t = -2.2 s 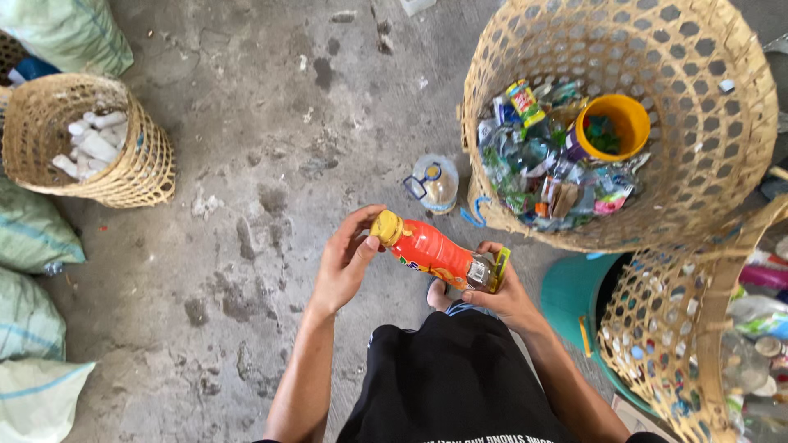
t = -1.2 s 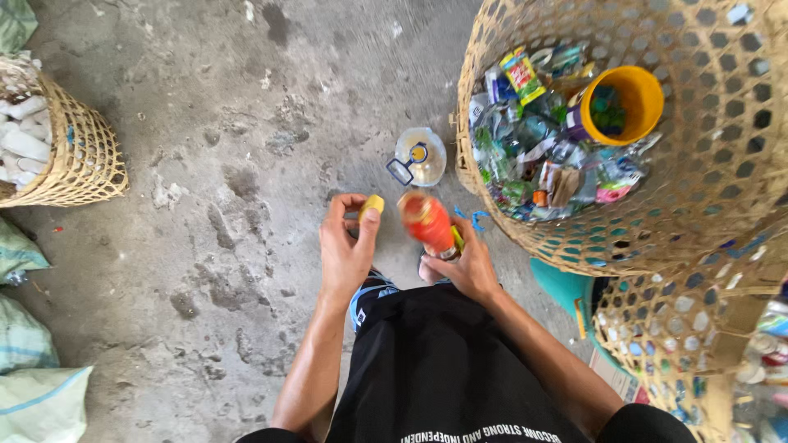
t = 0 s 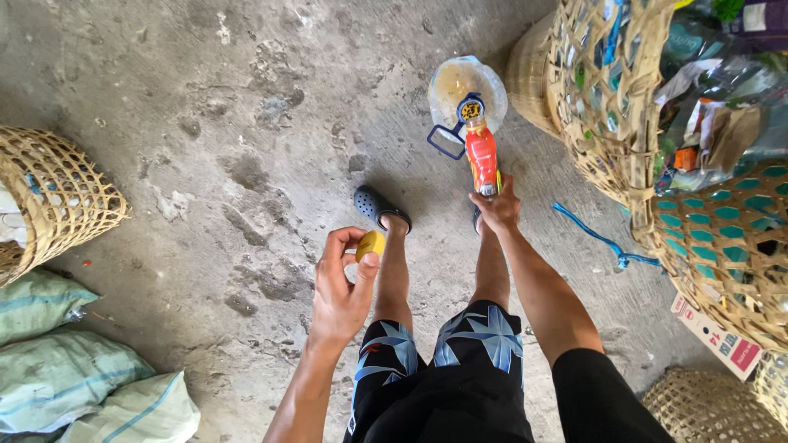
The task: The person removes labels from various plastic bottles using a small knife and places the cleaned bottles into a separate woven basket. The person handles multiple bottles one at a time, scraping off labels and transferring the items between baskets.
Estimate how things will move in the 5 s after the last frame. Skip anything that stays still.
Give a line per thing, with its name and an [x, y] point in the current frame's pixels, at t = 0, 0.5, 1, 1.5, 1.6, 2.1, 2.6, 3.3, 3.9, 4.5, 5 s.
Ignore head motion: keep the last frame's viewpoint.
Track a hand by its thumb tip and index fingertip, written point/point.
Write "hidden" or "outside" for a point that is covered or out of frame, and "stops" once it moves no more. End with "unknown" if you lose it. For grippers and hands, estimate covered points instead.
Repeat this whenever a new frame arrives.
small plastic juice bottle with yellow neck ring: [481, 155] [476, 153] [467, 157] [485, 152] [489, 149] [538, 220] outside outside outside outside outside
yellow bottle cap: [371, 246] [370, 245] [354, 270] [328, 337] [328, 343] [386, 302] [639, 305] outside outside [768, 55] hidden
small yellow utility knife: [499, 182] [494, 180] [487, 176] [507, 163] [513, 165] [574, 288] outside outside outside outside outside
orange plastic bottle label: [481, 155] [476, 153] [467, 157] [485, 152] [489, 149] [538, 220] outside outside outside outside outside
left hand: [374, 254]/[365, 237] [373, 250]/[363, 237] [359, 278]/[348, 260] [333, 345]/[320, 323] [333, 352]/[319, 328] [382, 322]/[375, 297] [633, 319]/[630, 297] outside outside/[750, 80] [774, 66]/[773, 30] outside
right hand: [467, 190]/[499, 166] [461, 190]/[494, 172] [459, 183]/[492, 185] [480, 169]/[507, 190] [485, 169]/[508, 192] [548, 290]/[539, 273] outside outside outside outside outside

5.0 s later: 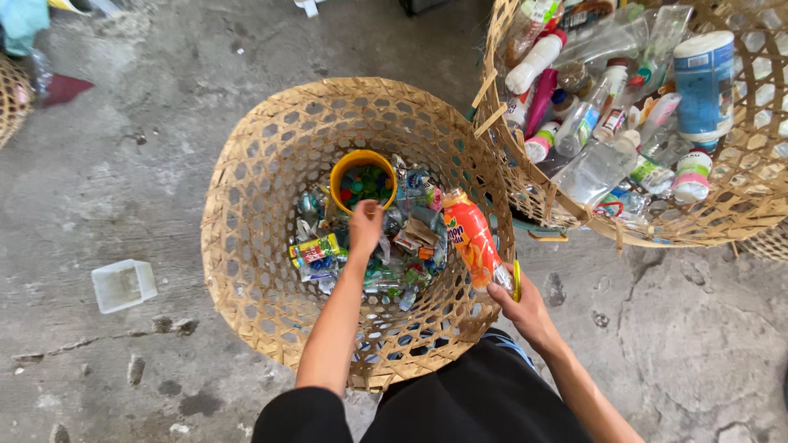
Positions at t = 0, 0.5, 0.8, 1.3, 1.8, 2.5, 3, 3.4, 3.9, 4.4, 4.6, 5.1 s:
small plastic juice bottle with yellow neck ring: [474, 242] [433, 230] [415, 260] [405, 290] [406, 297] [396, 301] [397, 298] [399, 295] [391, 292] [386, 290] [385, 290] [377, 283]
small yellow utility knife: [516, 281] [486, 258] [483, 256] [437, 270] [429, 273] [427, 283] [433, 289] [434, 290] [429, 295] [429, 298] [430, 303] [433, 309]
orange plastic bottle label: [474, 242] [433, 230] [415, 260] [405, 290] [406, 297] [396, 301] [397, 298] [399, 295] [391, 292] [386, 290] [385, 290] [377, 283]
left hand: [381, 203]/[376, 199] [427, 241]/[418, 205] [412, 266]/[398, 227] [396, 294]/[383, 249] [400, 301]/[389, 253] [393, 308]/[375, 257] [392, 301]/[379, 255] [389, 300]/[378, 256] [374, 297]/[368, 257] [364, 293]/[369, 258] [360, 295]/[371, 260] [351, 290]/[357, 248]
right hand: [489, 286]/[492, 271] [454, 284]/[466, 242] [472, 266]/[468, 244] [452, 284]/[436, 257] [441, 288]/[425, 260] [447, 300]/[434, 271] [450, 307]/[437, 278] [451, 311]/[439, 281] [451, 317]/[435, 286] [450, 319]/[435, 287] [451, 324]/[434, 294] [455, 332]/[440, 302]

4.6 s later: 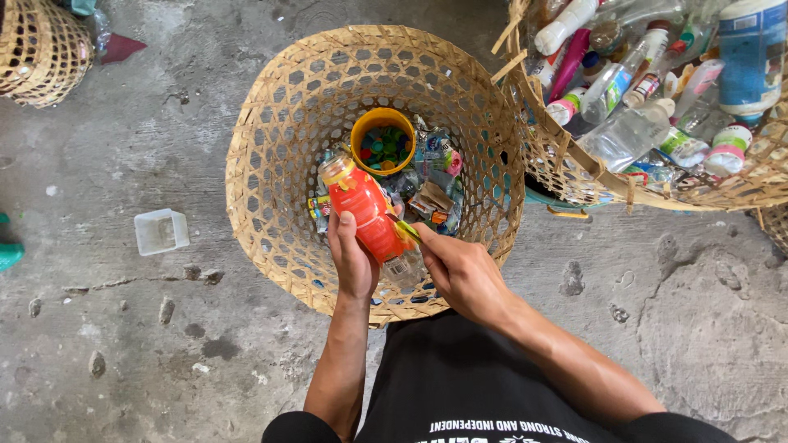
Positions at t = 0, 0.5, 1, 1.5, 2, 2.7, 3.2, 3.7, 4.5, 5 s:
small plastic juice bottle with yellow neck ring: [367, 214] [358, 203] [343, 197] [334, 191] [376, 200] [410, 215] [410, 221] [391, 211] [458, 201] [481, 216]
small yellow utility knife: [408, 230] [411, 239] [415, 248] [415, 248] [451, 227] [465, 221] [461, 212] [447, 232] [513, 231] [542, 247]
orange plastic bottle label: [367, 214] [359, 203] [347, 196] [339, 189] [382, 199] [407, 201] [397, 206] [378, 203] [391, 223] [376, 221]
left hand: [341, 211]/[357, 186] [330, 201]/[345, 171] [315, 198]/[328, 159] [301, 191]/[317, 163] [340, 197]/[369, 163] [382, 207]/[385, 174] [373, 212]/[379, 188] [352, 207]/[352, 192] [371, 199]/[367, 198] [385, 193]/[387, 187]
right hand: [426, 253]/[413, 222] [430, 263]/[418, 232] [432, 271]/[423, 242] [431, 269]/[422, 243] [431, 245]/[432, 216] [454, 221]/[449, 235] [445, 221]/[438, 229] [423, 246]/[432, 232] [499, 237]/[492, 222] [531, 250]/[522, 231]

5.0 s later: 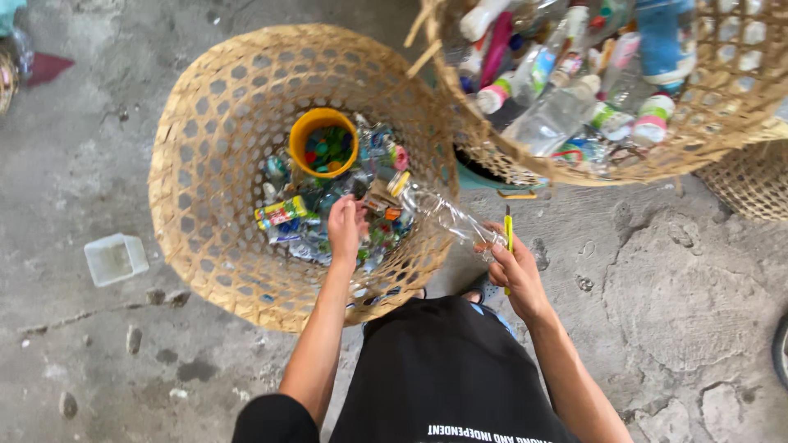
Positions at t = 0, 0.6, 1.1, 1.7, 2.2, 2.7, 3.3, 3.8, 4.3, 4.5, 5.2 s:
small plastic juice bottle with yellow neck ring: [446, 215] [556, 250] [707, 278] [746, 223] outside outside outside outside outside outside outside
small yellow utility knife: [507, 240] [601, 275] [760, 322] outside [785, 216] outside outside outside outside outside outside
left hand: [350, 200]/[353, 193] [587, 247]/[585, 212] [767, 248]/[759, 238] [750, 174]/[748, 182] outside outside outside outside outside outside outside
right hand: [496, 245]/[487, 225] [625, 258]/[572, 272] [755, 328]/[725, 301] outside outside/[772, 219] outside outside outside outside outside outside

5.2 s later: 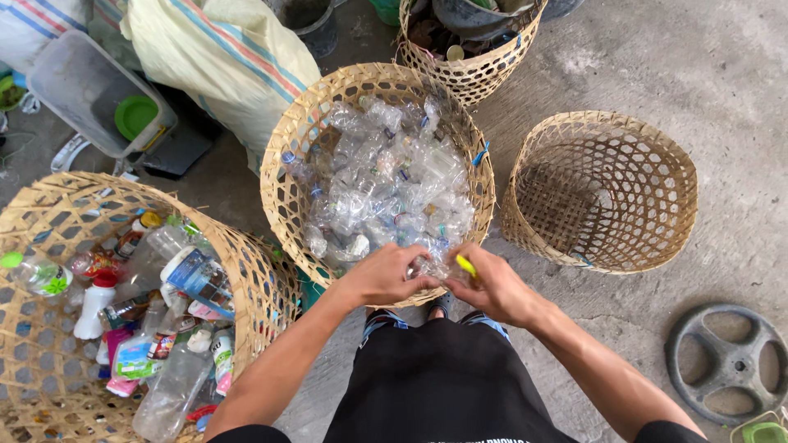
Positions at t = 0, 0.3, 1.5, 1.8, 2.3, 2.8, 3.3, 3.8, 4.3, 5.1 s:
small plastic juice bottle with yellow neck ring: [431, 267] [425, 276] [428, 255] [421, 273] [426, 276] [426, 229] hidden hidden hidden hidden
small yellow utility knife: [465, 265] [448, 277] [454, 243] [454, 263] [465, 265] [481, 232] [439, 200] [397, 266] [306, 361] [207, 328]
left hand: [437, 288]/[427, 261] [424, 271]/[426, 291] [426, 245]/[418, 265] [424, 244]/[424, 285] [416, 230]/[421, 296] [355, 236]/[381, 238] [348, 287]/[370, 282] [264, 398]/[285, 383] outside outside
right hand: [448, 287]/[456, 265] [434, 288]/[439, 266] [442, 251]/[435, 231] [447, 264]/[436, 249] [449, 269]/[442, 257] [464, 225]/[464, 228] [427, 185]/[421, 189] [389, 266]/[382, 267] [294, 368]/[290, 364] [200, 340]/[209, 328]

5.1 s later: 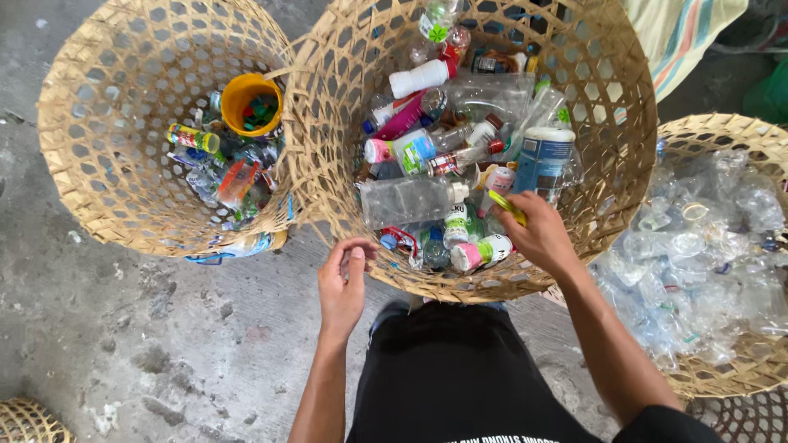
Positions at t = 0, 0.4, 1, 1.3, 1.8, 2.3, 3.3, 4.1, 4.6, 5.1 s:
small yellow utility knife: [506, 206] [490, 179] [491, 113] [474, 92] [498, 28] [484, 17] [536, 150] [456, 255] [334, 297] [224, 330]
clear bottle with green cap and green-white label: [435, 27] [435, 27] [435, 27] [435, 27] [456, 9] [443, 2] [463, 114] [329, 296] [173, 398] [97, 427]
left hand: [360, 248]/[370, 246] [368, 222]/[374, 217] [357, 183]/[363, 179] [351, 176]/[357, 174] [342, 173]/[347, 172] [354, 177]/[357, 174] [397, 207]/[363, 170] [295, 344]/[242, 260] [128, 406]/[119, 373] outside/[99, 415]
right hand: [497, 211]/[498, 204] [483, 183]/[485, 177] [482, 124]/[485, 127] [465, 101]/[468, 99] [467, 28]/[501, 21] [447, 18]/[481, 1] [544, 96]/[535, 124] [449, 235]/[431, 241] [322, 307]/[310, 294] [213, 351]/[206, 328]

